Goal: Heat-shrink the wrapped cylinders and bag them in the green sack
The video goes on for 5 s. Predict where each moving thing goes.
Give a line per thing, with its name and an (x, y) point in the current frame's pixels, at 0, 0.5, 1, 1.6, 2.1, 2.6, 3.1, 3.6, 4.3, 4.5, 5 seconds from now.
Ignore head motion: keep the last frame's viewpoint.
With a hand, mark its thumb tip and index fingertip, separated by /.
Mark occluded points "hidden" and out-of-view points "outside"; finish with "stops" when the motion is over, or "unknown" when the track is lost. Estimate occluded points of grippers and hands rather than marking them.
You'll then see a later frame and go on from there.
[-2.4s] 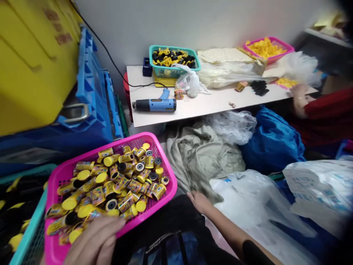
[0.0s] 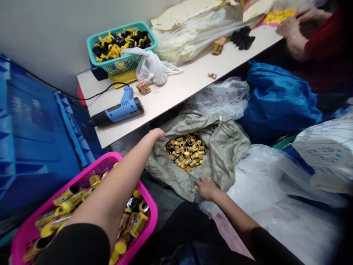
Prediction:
green woven sack: (197, 153) (192, 162) (184, 174) stops
yellow wrapped cylinder: hidden hidden hidden (110, 226) (96, 250) (142, 234) (145, 234) hidden hidden hidden hidden

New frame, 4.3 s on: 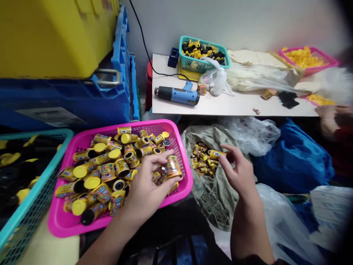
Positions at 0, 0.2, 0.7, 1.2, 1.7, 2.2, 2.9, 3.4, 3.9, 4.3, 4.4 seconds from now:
yellow wrapped cylinder: hidden hidden hidden hidden hidden (180, 176) (203, 171) hidden hidden hidden hidden
yellow wrapped cylinder: hidden hidden hidden hidden (139, 200) (144, 198) (158, 182) hidden hidden hidden hidden
yellow wrapped cylinder: hidden hidden hidden hidden hidden hidden hidden hidden (167, 155) (193, 161) (209, 157)
yellow wrapped cylinder: hidden hidden hidden hidden hidden hidden hidden hidden (127, 166) (168, 175) (187, 167)
left hand: (180, 174)/(170, 162) (201, 176)/(201, 152) (143, 191)/(143, 175) (144, 189)/(141, 180) (198, 188)/(200, 170) (140, 200)/(144, 196) (158, 186)/(156, 179) (176, 175)/(176, 165) (128, 170)/(127, 162) (172, 180)/(167, 167) (189, 178)/(186, 161)
right hand: (222, 157)/(223, 147) (246, 151)/(243, 143) (160, 166)/(153, 159) (190, 170)/(185, 157) (223, 154)/(218, 148) (178, 181)/(176, 173) (205, 174)/(203, 167) (205, 161)/(200, 153) (167, 162)/(168, 151) (193, 169)/(192, 156) (208, 167)/(210, 154)

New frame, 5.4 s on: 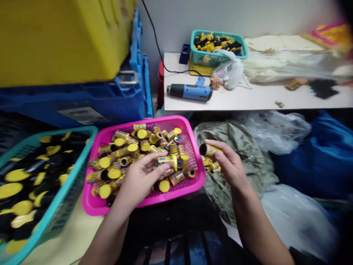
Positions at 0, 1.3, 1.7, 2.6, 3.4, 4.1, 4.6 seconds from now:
left hand: (174, 165)/(170, 155) (147, 181)/(146, 166) (149, 173)/(149, 162) (214, 178)/(213, 152) (167, 158)/(160, 146) (189, 150)/(184, 135) (141, 133)/(143, 123)
right hand: (213, 153)/(204, 144) (204, 142)/(201, 135) (156, 149)/(149, 139) (234, 140)/(230, 133) (196, 146)/(183, 137) (265, 146)/(254, 139) (151, 136)/(154, 130)

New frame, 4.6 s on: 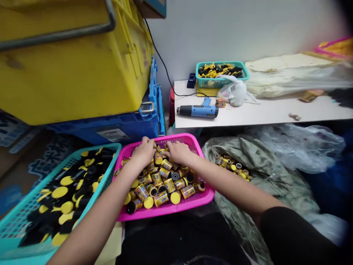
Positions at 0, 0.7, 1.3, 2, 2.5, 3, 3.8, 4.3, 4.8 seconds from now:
green woven sack: (254, 180) (254, 180) (254, 180) (254, 180) (254, 180) (245, 185) (253, 184) stops
yellow wrapped cylinder: hidden hidden hidden (164, 165) (189, 164) hidden hidden hidden hidden
yellow wrapped cylinder: hidden hidden hidden hidden hidden hidden hidden (202, 177) (235, 166)
left hand: (155, 148)/(157, 139) (176, 167)/(169, 158) (191, 167)/(193, 158) (168, 172)/(163, 164) (194, 172)/(187, 160) (205, 191)/(206, 180) (175, 192)/(175, 184) (163, 193)/(168, 188) (174, 193)/(175, 185)
right hand: (163, 150)/(166, 145) (205, 157)/(191, 153) (224, 158)/(222, 152) (175, 188)/(176, 175) (214, 168)/(209, 159) (270, 204)/(279, 204) (188, 180)/(182, 175) (204, 183)/(199, 170) (242, 168)/(238, 162)

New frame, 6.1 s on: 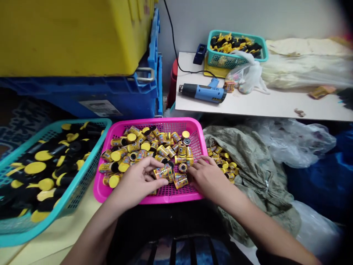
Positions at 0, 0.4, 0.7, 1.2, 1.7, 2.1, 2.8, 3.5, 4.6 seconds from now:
green woven sack: (248, 177) (248, 177) (248, 177) (248, 177) (248, 177) (248, 177) (232, 177) (238, 171) (244, 171)
yellow wrapped cylinder: (162, 172) (173, 173) hidden hidden hidden hidden hidden hidden hidden
yellow wrapped cylinder: hidden (229, 164) (266, 167) hidden hidden hidden hidden hidden hidden
yellow wrapped cylinder: hidden hidden hidden hidden (173, 169) (194, 164) hidden hidden hidden
yellow wrapped cylinder: hidden hidden hidden hidden (193, 155) (228, 155) hidden hidden hidden
left hand: (167, 180)/(161, 170) (178, 175)/(178, 168) (237, 169)/(233, 142) (182, 185)/(184, 176) (175, 174)/(175, 166) (200, 168)/(192, 159) (203, 172)/(203, 163) (181, 170)/(183, 164) (186, 170)/(183, 166)
right hand: (191, 177)/(190, 173) (237, 161)/(223, 159) (270, 172)/(265, 164) (191, 157)/(184, 149) (195, 162)/(189, 148) (230, 163)/(224, 148) (247, 135)/(253, 130) (199, 138)/(203, 138) (208, 156)/(211, 152)

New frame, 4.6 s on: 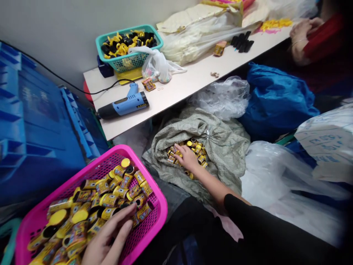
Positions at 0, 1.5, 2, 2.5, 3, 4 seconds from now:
yellow wrapped cylinder: hidden outside outside (89, 260) (100, 263) hidden
yellow wrapped cylinder: hidden hidden hidden (105, 236) (119, 220) (182, 148)
left hand: (130, 224)/(135, 210) outside/(45, 263) outside outside/(93, 246) outside (128, 239)/(109, 218)
right hand: (172, 160)/(174, 152) (122, 176)/(122, 166) (133, 191)/(132, 176) (104, 261)/(107, 225) (119, 236)/(119, 210) (180, 156)/(183, 146)

